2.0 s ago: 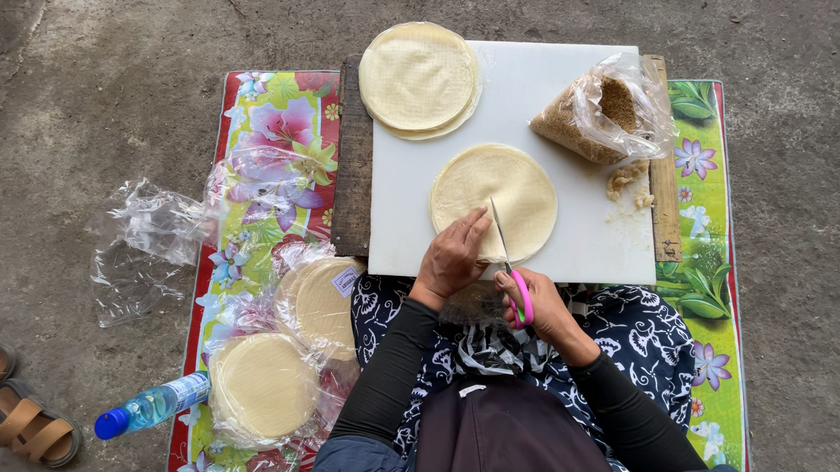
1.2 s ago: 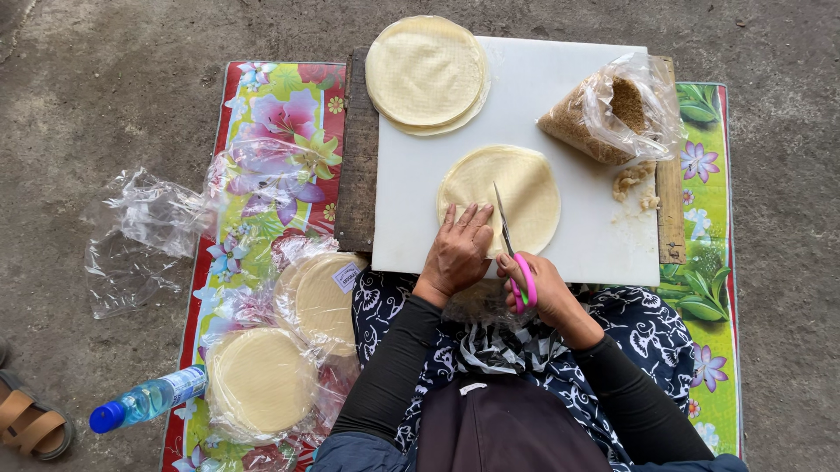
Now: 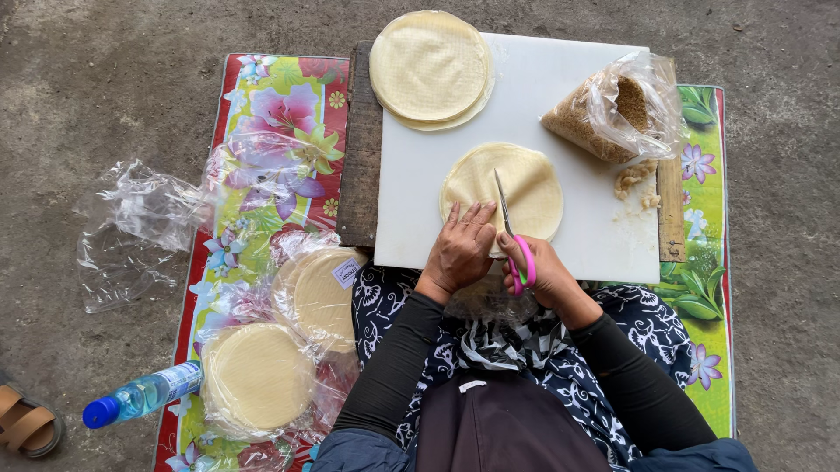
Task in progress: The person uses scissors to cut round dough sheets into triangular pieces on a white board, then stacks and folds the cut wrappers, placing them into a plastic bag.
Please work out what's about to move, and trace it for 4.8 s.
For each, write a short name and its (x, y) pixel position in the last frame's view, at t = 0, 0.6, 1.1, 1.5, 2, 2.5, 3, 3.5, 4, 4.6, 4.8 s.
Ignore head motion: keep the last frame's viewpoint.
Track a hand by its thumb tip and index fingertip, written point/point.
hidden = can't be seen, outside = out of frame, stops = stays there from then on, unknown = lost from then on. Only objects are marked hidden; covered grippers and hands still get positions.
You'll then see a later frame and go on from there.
pink-handled scissors: (512, 239) (513, 224) (510, 209) (509, 208) (508, 206) (503, 193) (542, 199) (626, 254) (625, 256) (624, 236) (631, 233)
dough sheet stack, main piece: (501, 199) (502, 199) (502, 198) (501, 196) (500, 194) (500, 193) (507, 196) (537, 199) (537, 199) (537, 199) (535, 212)
half-round dough sheet stack: hidden hidden hidden hidden hidden hidden (465, 186) (444, 199) (388, 211) (364, 218) (364, 218)
left hand: (492, 238)/(486, 233) (493, 236)/(493, 225) (488, 239)/(488, 230) (488, 237)/(489, 225) (487, 234)/(486, 228) (488, 235)/(486, 228) (493, 232)/(482, 228) (418, 220)/(431, 210) (339, 236)/(364, 225) (482, 214)/(479, 180) (529, 189)/(552, 144)
right hand: (505, 232)/(503, 260) (500, 218)/(507, 245) (500, 203)/(500, 229) (492, 208)/(505, 233) (494, 204)/(501, 227) (484, 192)/(492, 215) (542, 203)/(528, 208) (610, 265)/(608, 254) (609, 266)/(607, 254) (615, 251)/(605, 239) (620, 248)/(610, 235)

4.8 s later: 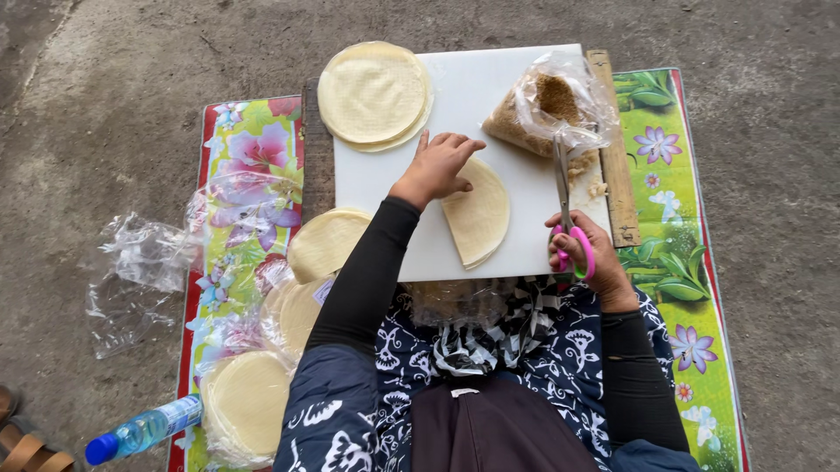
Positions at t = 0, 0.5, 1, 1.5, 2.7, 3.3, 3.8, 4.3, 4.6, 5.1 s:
pink-handled scissors: (566, 220) (568, 217) (572, 218) (535, 267) (472, 307) (462, 311) (459, 290) (459, 283) stops
dough sheet stack, main piece: (478, 212) (475, 215) (471, 213) (452, 222) (445, 221) (441, 212) (435, 222) stops
left hand: (468, 191)/(482, 146) (468, 188)/(466, 163) (460, 193)/(453, 169) (431, 232)/(414, 200) (408, 218)/(409, 221) (409, 206)/(413, 205) (396, 228)/(400, 235) (400, 248)/(402, 237) (398, 244)/(394, 231) (417, 266)/(409, 245)
right hand: (555, 236)/(549, 225) (551, 238)/(549, 221) (553, 238)/(553, 221) (532, 276)/(519, 273) (465, 312)/(461, 324) (458, 321)/(448, 329) (445, 297)/(447, 305) (445, 295)/(455, 304) stops

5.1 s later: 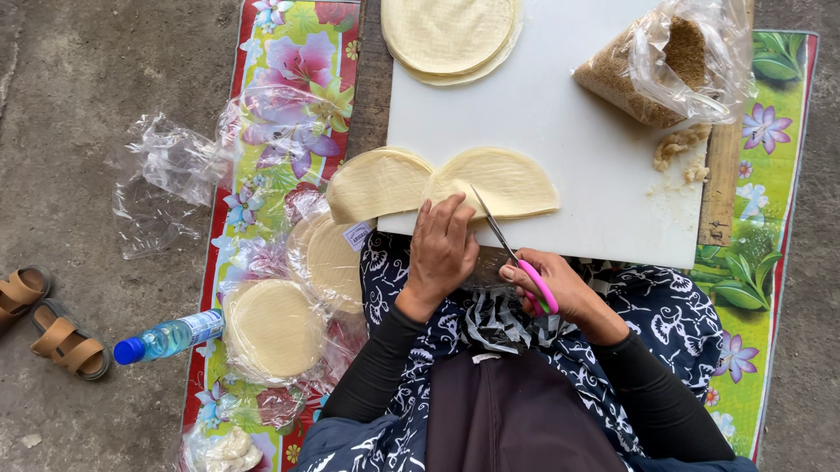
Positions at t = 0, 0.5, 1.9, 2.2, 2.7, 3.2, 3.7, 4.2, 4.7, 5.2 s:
pink-handled scissors: (517, 261) (519, 259) (517, 257) (508, 250) (506, 249) (498, 235) (495, 227) (490, 225) (487, 210) (539, 277)
small triangular dough stack: hidden hidden hidden hidden hidden hidden hidden hidden (438, 181) (331, 96)
left hand: (471, 232)/(469, 210) (474, 212)/(476, 196) (469, 211)/(466, 203) (468, 213)/(468, 206) (466, 212)/(466, 208) (466, 214)/(466, 209) (466, 213)/(464, 209) (467, 214)/(464, 209) (467, 212)/(465, 206) (321, 90)/(319, 99)
right hand: (499, 269)/(507, 282) (503, 263)/(508, 277) (500, 265)/(515, 282) (491, 254)/(503, 273) (490, 257)/(507, 275) (480, 242)/(501, 262) (478, 232)/(494, 253) (472, 234)/(491, 253) (473, 214)/(485, 238) (539, 279)/(521, 293)

